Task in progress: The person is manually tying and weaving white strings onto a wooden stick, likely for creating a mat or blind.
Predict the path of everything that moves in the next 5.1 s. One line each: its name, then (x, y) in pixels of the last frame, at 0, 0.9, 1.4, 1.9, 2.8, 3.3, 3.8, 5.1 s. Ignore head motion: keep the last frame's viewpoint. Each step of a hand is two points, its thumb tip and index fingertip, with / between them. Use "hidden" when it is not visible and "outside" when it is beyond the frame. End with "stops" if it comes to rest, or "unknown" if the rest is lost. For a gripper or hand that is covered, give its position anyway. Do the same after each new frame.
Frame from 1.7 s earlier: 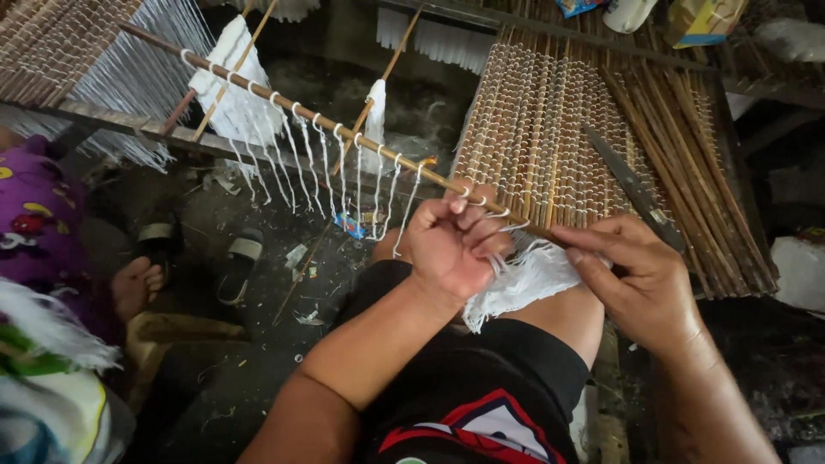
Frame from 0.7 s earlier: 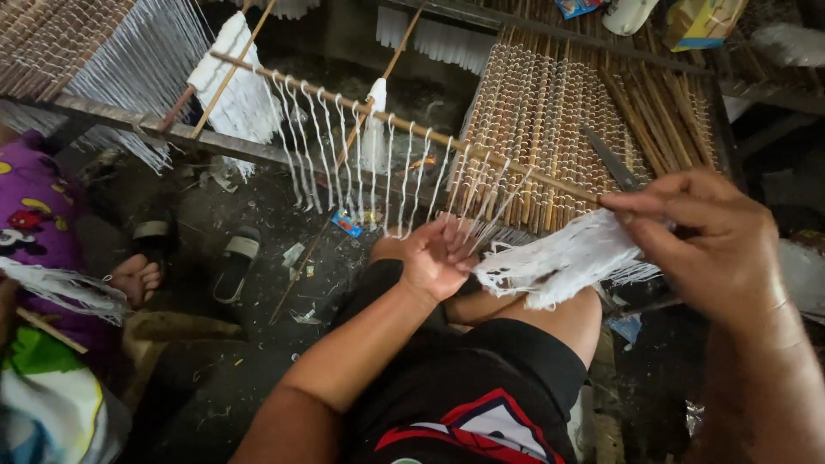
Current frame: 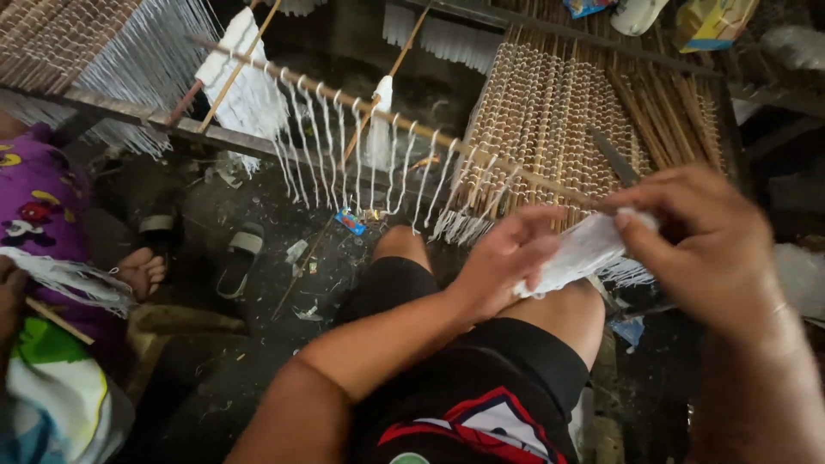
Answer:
wooden stick with hanging white strings: (400, 121) (347, 139) (342, 154) (343, 182) (355, 161) (347, 163) (363, 155) (345, 148)
bundle of white strings: (580, 249) (531, 267) (535, 279) (539, 286) (553, 277) (544, 280) (553, 279) (543, 279)
left hand: (555, 244)/(567, 216) (492, 208)/(514, 208) (533, 249)/(537, 245) (522, 238)/(536, 235) (539, 267)/(537, 266) (522, 236)/(530, 230) (535, 250)/(535, 260) (538, 260)/(513, 268)
right hand: (618, 216)/(612, 198) (598, 242)/(567, 250) (607, 255)/(569, 237) (619, 261)/(600, 290) (618, 258)/(598, 295) (623, 261)/(601, 294) (627, 256)/(603, 287) (619, 263)/(591, 275)

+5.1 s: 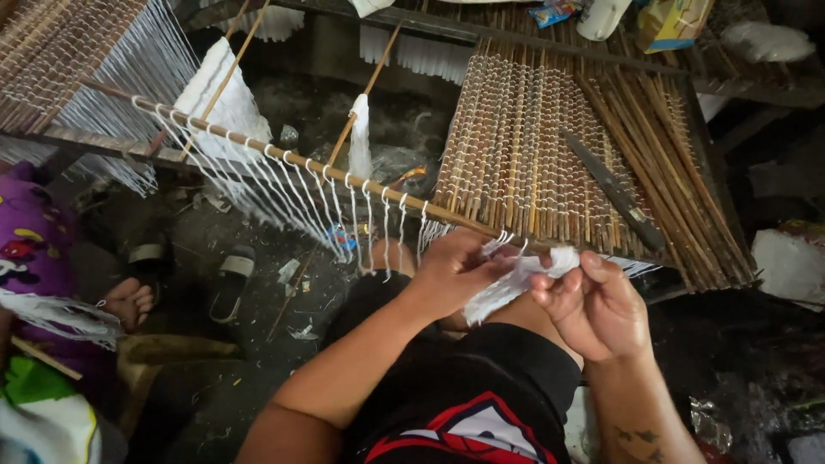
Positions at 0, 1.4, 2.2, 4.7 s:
wooden stick with hanging white strings: (316, 166) (303, 140) (340, 122) (599, 186)
bundle of white strings: (518, 280) (512, 278) (520, 265) (758, 297)
left hand: (511, 262)/(489, 271) (465, 222)/(464, 237) (432, 215)/(442, 223) (317, 114)/(366, 102)
right hand: (589, 258)/(562, 272) (579, 258)/(558, 267) (581, 241)/(560, 257) (812, 357)/outside

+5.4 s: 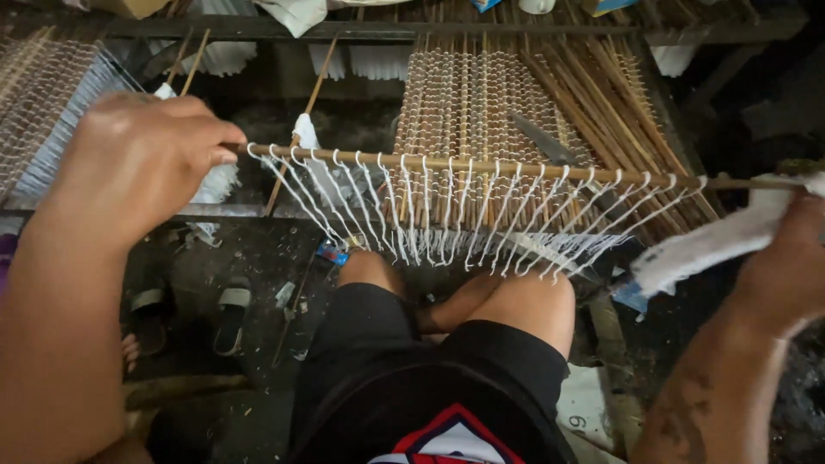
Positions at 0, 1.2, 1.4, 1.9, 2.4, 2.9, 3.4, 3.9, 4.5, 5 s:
wooden stick with hanging white strings: (496, 168) (319, 55) (349, 90) (378, 117) (397, 125) (405, 117) hidden hidden hidden hidden
bundle of white strings: (715, 240) (562, 301) (565, 304) stops
left hand: (236, 150)/(236, 145) (290, 141)/(279, 136) (303, 183)/(295, 174) (349, 205)/(339, 198) (381, 196)/(375, 199) (419, 172)/(419, 155) (645, 224)/(636, 227) (660, 230)/(685, 227) (657, 232)/(668, 229) (680, 112)/(742, 111)
right hand: (801, 207)/(820, 225) (512, 291)/(513, 273) (511, 288)/(513, 272) (512, 287)/(512, 272) (511, 288)/(511, 272) (507, 286)/(510, 273) (501, 303)/(508, 293) (510, 312)/(516, 303) (504, 307)/(507, 302) (511, 293)/(509, 281)

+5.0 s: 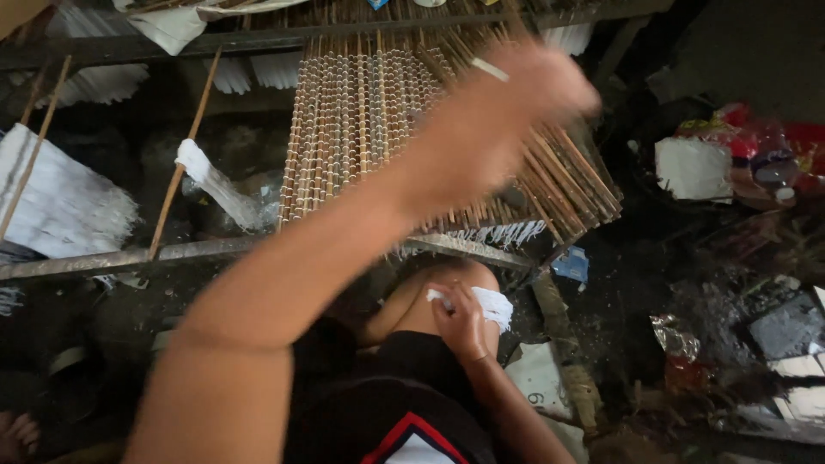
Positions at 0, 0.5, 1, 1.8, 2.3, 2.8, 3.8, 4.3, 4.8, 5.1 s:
bundle of white strings: (487, 304) (500, 266) (477, 282) (469, 287) (469, 280) (463, 277) (339, 308) (326, 314) (325, 328) (327, 325)
wooden stick with pale tip: (496, 75) (271, 217) (230, 283) (210, 288) (227, 294) (256, 282) (337, 280) (313, 286) (310, 285) (305, 284)
left hand: (525, 109)/(574, 104) outside outside outside outside (46, 321)/(22, 305) (187, 279)/(158, 279) (300, 300)/(284, 271) (331, 302)/(336, 289) (314, 301)/(329, 289)
right hand: (437, 296)/(433, 285) (511, 240)/(528, 224) (504, 237)/(528, 217) (488, 246)/(516, 223) (494, 243)/(518, 232) (510, 250)/(532, 232) (371, 284)/(367, 270) (343, 291)/(328, 277) (352, 289)/(325, 277) (356, 292)/(315, 270)

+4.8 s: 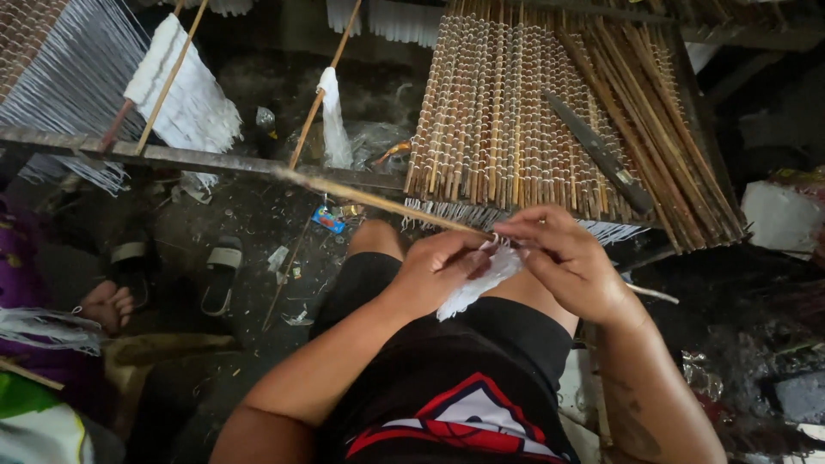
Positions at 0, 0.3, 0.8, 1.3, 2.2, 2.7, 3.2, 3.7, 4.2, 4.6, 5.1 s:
bundle of white strings: (483, 277) (490, 274) (488, 281) (506, 266) (512, 259) (502, 269) (483, 275) (494, 277) (484, 277) (487, 277) (479, 277)
wooden stick with pale tip: (477, 233) (477, 232) (485, 243) (480, 239) (476, 238) (480, 241) (485, 242) (483, 238) (492, 241) (497, 234) (489, 230)
left hand: (489, 255)/(495, 244) (477, 249)/(493, 242) (468, 236)/(478, 256) (504, 267)/(498, 262) (489, 258)/(498, 260) (493, 269)/(497, 259) (463, 240)/(464, 256) (492, 262)/(492, 257) (473, 256)/(470, 244) (458, 235)/(464, 239) (469, 244)/(462, 236)
right hand: (527, 247)/(504, 229) (532, 250)/(498, 220) (532, 255)/(491, 232) (521, 245)/(494, 223) (501, 262)/(487, 221) (503, 259)/(484, 219) (503, 260)/(486, 220) (507, 254)/(491, 213) (504, 254)/(494, 218) (512, 243)/(491, 218) (508, 246)/(481, 218)

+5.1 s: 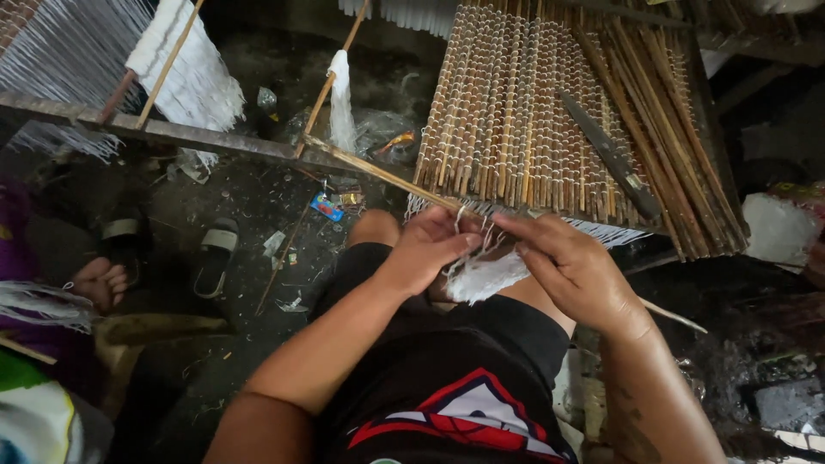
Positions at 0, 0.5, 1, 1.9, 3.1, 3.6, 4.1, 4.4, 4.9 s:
bundle of white strings: (491, 275) (500, 264) (497, 266) (560, 230) (539, 249) (500, 260) (490, 256) (499, 257) (497, 249)
wooden stick with pale tip: (503, 227) (514, 216) (532, 206) (563, 150) (549, 184) (503, 199) (500, 198) (522, 214) (527, 213)
left hand: (480, 240)/(473, 231) (440, 214)/(441, 236) (410, 243)/(405, 263) (408, 300)/(409, 271) (433, 223)/(445, 198) (441, 186)/(453, 211) (421, 170)/(414, 192) (390, 162)/(390, 172) (389, 165)/(387, 169)
right hand: (523, 245)/(497, 215) (532, 238)/(516, 200) (537, 220)/(506, 192) (631, 187)/(597, 147) (589, 207)/(597, 192) (549, 225)/(532, 197) (536, 224)/(517, 197) (546, 234)/(540, 211) (550, 232)/(543, 214)

